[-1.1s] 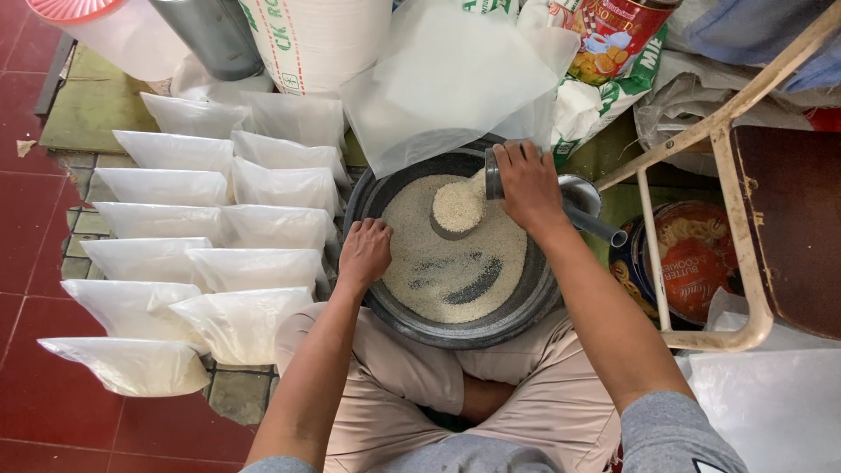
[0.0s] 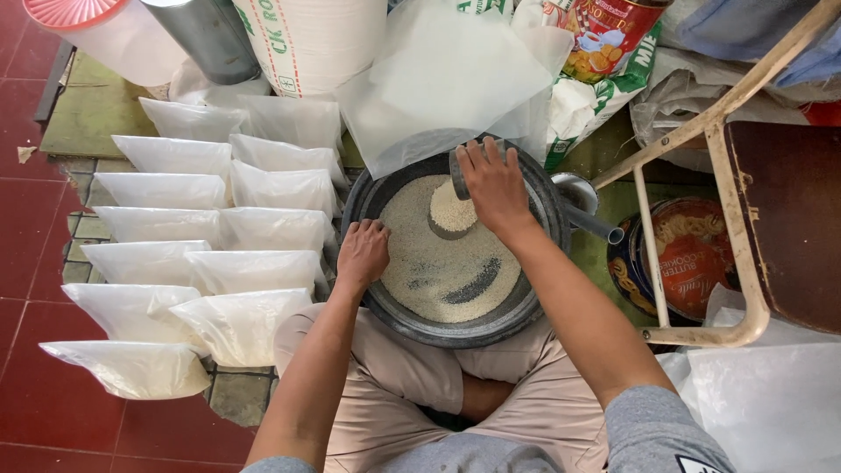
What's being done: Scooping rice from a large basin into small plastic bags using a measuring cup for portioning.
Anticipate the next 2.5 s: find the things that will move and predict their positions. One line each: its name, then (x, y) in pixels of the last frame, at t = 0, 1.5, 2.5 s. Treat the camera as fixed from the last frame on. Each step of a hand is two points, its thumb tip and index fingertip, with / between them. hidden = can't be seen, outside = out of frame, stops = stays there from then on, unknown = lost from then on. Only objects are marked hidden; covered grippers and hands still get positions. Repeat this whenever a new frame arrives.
small gray scooping cup: (463, 172) (411, 273) (413, 270)
short gray plastic pipe: (590, 221) (590, 221) (630, 216)
right hand: (483, 179)/(462, 146) (426, 293)/(417, 247) (651, 255)/(667, 240)

